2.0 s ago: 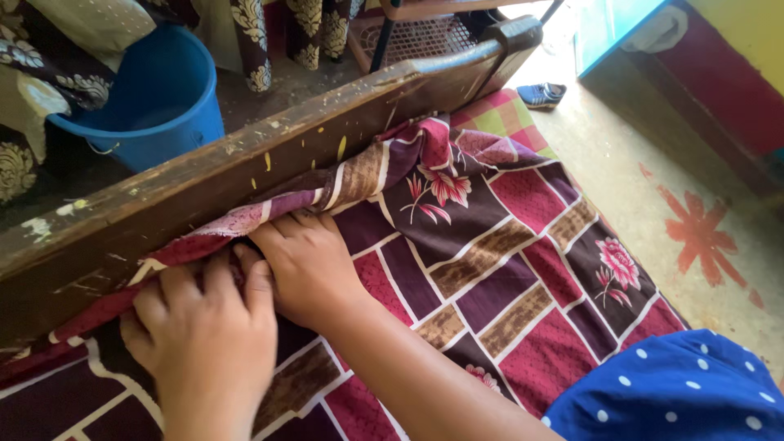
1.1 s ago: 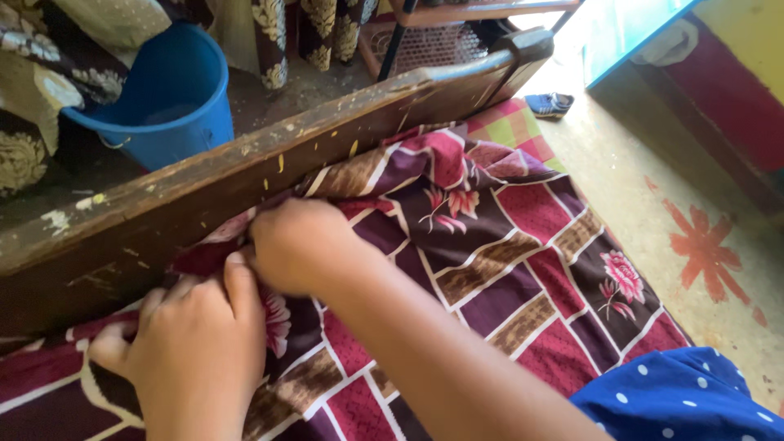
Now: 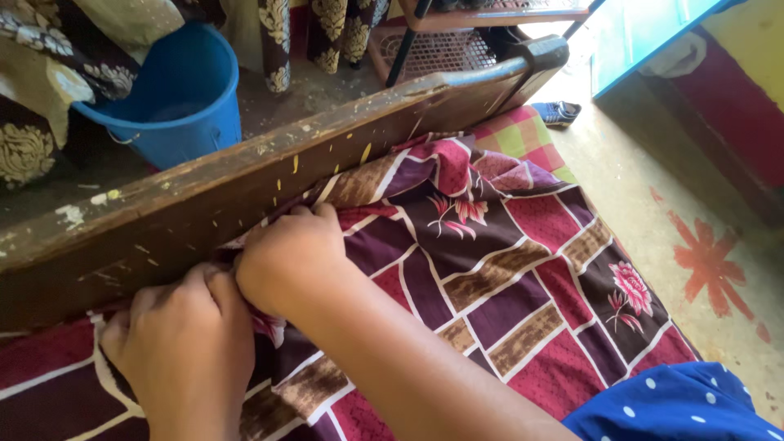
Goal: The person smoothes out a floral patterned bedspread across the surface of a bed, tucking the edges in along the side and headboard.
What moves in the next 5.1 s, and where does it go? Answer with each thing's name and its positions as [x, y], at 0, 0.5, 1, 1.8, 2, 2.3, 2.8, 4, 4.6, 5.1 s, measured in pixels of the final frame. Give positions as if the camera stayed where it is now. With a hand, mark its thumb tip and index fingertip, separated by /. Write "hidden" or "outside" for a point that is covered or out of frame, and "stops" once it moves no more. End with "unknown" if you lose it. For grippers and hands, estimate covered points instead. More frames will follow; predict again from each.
maroon floral patchwork bedspread: [470, 294] [456, 296] [460, 296] [448, 304] [442, 301] [433, 301] [430, 292] [441, 311] [446, 314] [420, 287]
left hand: [213, 275]/[219, 293] [216, 269]/[219, 270] [216, 271]/[220, 258] [255, 304]/[253, 269] [284, 334]/[243, 256] [297, 339]/[249, 258] [298, 330]/[268, 260] [299, 302]/[288, 245] [300, 279]/[303, 257] unknown
right hand: [244, 260]/[267, 252] [224, 256]/[228, 228] [244, 271]/[262, 268] [262, 264]/[278, 226] [260, 258]/[271, 230] [315, 234]/[333, 201] [331, 206]/[339, 205] [290, 296]/[298, 229] [294, 265]/[310, 199] [269, 336]/[270, 253]

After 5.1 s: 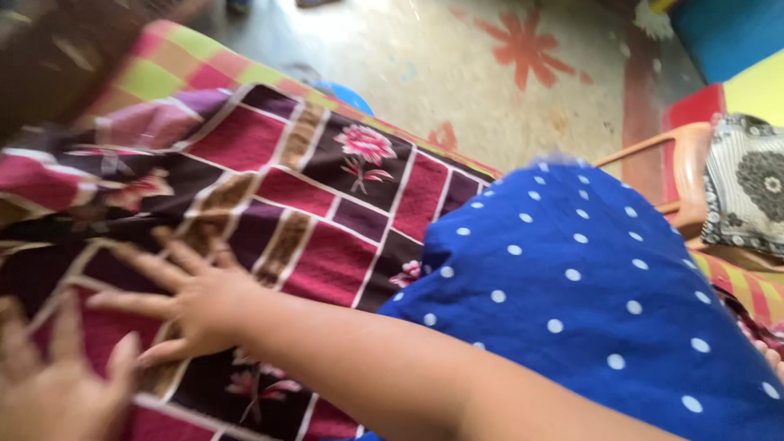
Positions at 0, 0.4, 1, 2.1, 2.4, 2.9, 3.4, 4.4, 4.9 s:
maroon floral patchwork bedspread: [282, 251] [212, 273] [247, 240] [273, 271] [250, 250] [268, 239] [255, 237] [246, 206] [259, 214]
right hand: [138, 372]/[93, 301] [122, 371]/[68, 298] [162, 343]/[150, 268] [170, 166]/[189, 114] [175, 123]/[206, 83] [202, 71]/[193, 55] [162, 93]/[173, 32] [175, 49]/[183, 12] [155, 69]/[162, 36]

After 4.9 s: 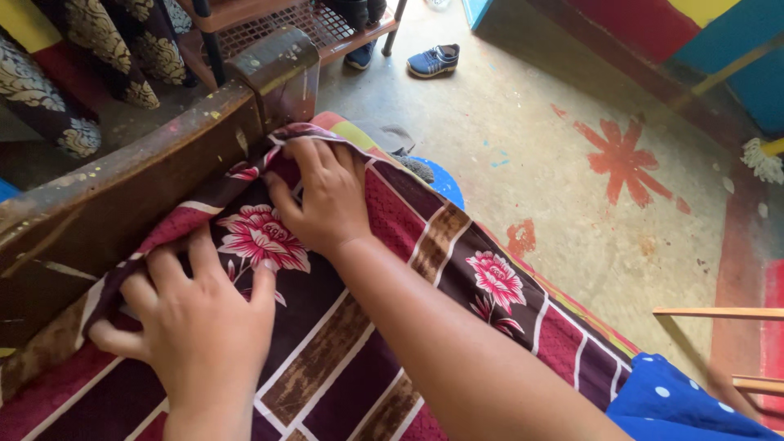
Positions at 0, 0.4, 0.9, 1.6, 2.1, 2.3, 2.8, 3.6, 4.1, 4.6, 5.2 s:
maroon floral patchwork bedspread: [337, 337] [346, 338] [344, 343] [340, 348] [339, 348] [339, 346] [337, 337] [350, 327] [354, 309] [330, 315] [310, 308]
left hand: [268, 271]/[200, 230] [251, 267]/[210, 262] [263, 257]/[207, 253] [234, 237]/[211, 258] [229, 229]/[241, 248] [207, 238]/[202, 229] [233, 246]/[222, 272] [296, 268]/[247, 201] [283, 284]/[250, 220] [296, 287]/[247, 200] [308, 323]/[279, 235]
right hand: [272, 176]/[286, 148] [268, 169]/[283, 160] [280, 178]/[287, 161] [267, 160]/[302, 164] [255, 224]/[268, 210] [286, 186]/[291, 171] [298, 165]/[325, 142] [308, 153]/[320, 144] [345, 111]/[362, 117] [337, 120]/[361, 135] [337, 130]/[359, 149]

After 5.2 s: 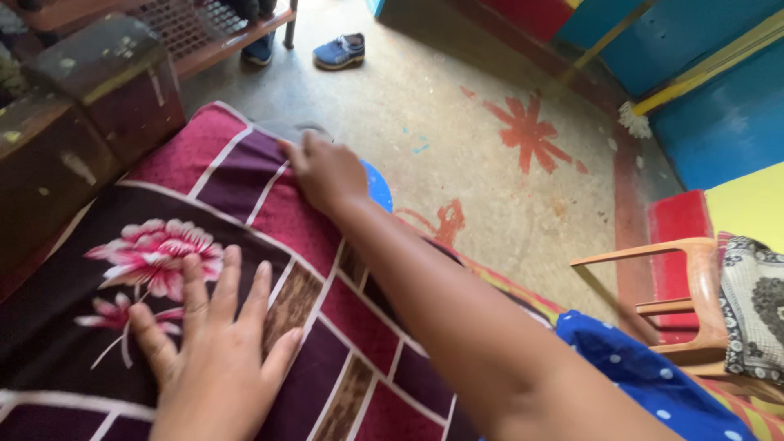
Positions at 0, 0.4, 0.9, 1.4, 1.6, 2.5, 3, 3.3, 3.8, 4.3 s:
maroon floral patchwork bedspread: [300, 312] [284, 324] [320, 346] [336, 354] [352, 370] [480, 385] [531, 406] [532, 400] [549, 434] outside
left hand: [305, 329]/[264, 262] [296, 339]/[257, 264] [297, 338]/[256, 257] [289, 315]/[245, 246] [348, 323]/[318, 258] [360, 260]/[357, 235] [348, 262]/[350, 250] [354, 265]/[352, 244] [326, 294]/[329, 268] [325, 377]/[316, 351]
right hand: [284, 142]/[307, 154] [282, 148]/[297, 163] [336, 206]/[354, 218] [313, 193]/[327, 201] [335, 205]/[350, 210] [371, 249]/[376, 242] [364, 242]/[362, 241] [361, 239]/[362, 241] [357, 274]/[366, 270] [351, 343]/[354, 346]

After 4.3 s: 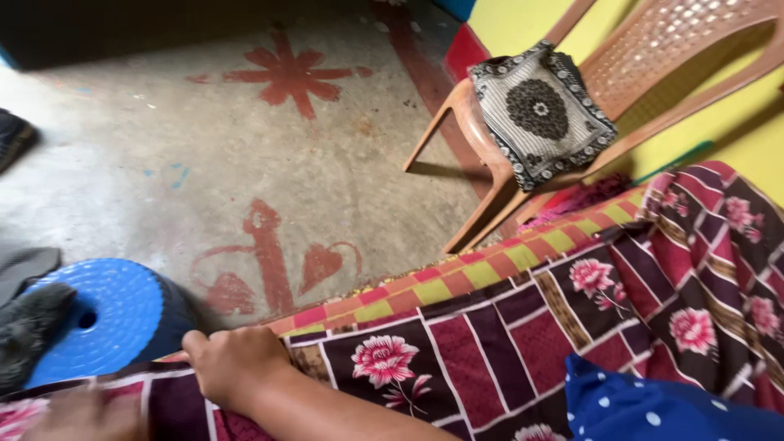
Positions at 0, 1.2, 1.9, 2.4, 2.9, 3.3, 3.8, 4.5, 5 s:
maroon floral patchwork bedspread: [490, 361] [470, 359] [445, 361] [348, 384] outside [402, 434] [438, 437] outside [469, 408]
left hand: [202, 385]/[180, 366] [151, 372]/[139, 381] [207, 395]/[190, 377] [216, 359]/[207, 358] [168, 339]/[157, 352] [209, 375]/[197, 375] [218, 378]/[206, 371] [224, 280]/[209, 272] [245, 243]/[232, 246]
right hand: [191, 352]/[206, 348] [201, 367]/[211, 355] [216, 375]/[222, 362] [226, 355]/[240, 349] [181, 349]/[201, 335] [264, 380]/[269, 362] [231, 367]/[216, 352] [342, 294]/[345, 268] [353, 243]/[342, 224]

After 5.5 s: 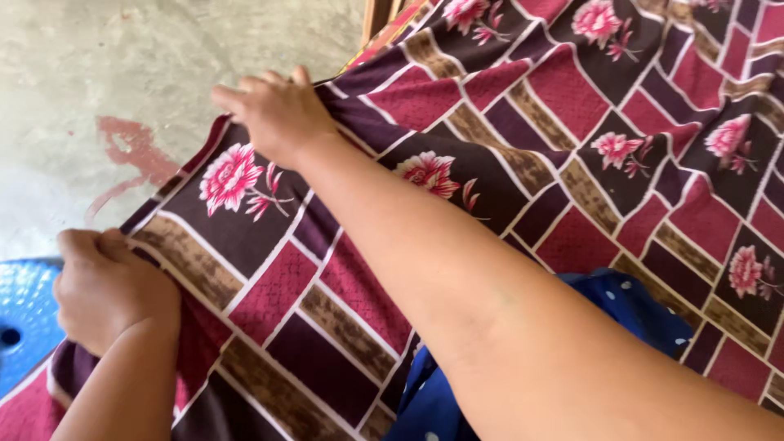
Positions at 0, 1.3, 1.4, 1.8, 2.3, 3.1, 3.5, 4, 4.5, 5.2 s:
maroon floral patchwork bedspread: [453, 220] [508, 226] [508, 224] [506, 209] [509, 209] [511, 179] [512, 177] [526, 194] [523, 176] [518, 176]
left hand: [112, 235]/[105, 251] [250, 199]/[233, 181] [247, 196]/[234, 182] [240, 183]/[223, 176] [223, 186]/[207, 187] [309, 167]/[273, 134] [296, 159]/[259, 130] [300, 163]/[262, 139] [303, 155]/[264, 133] [300, 157]/[258, 126]
right hand: [241, 110]/[219, 91] [248, 170]/[241, 132] [248, 167]/[245, 130] [254, 172]/[265, 136] [356, 125]/[381, 67] [321, 45]/[314, 36] [330, 69]/[332, 43] [411, 48]/[409, 9] [406, 1]/outside [329, 95]/[319, 66]

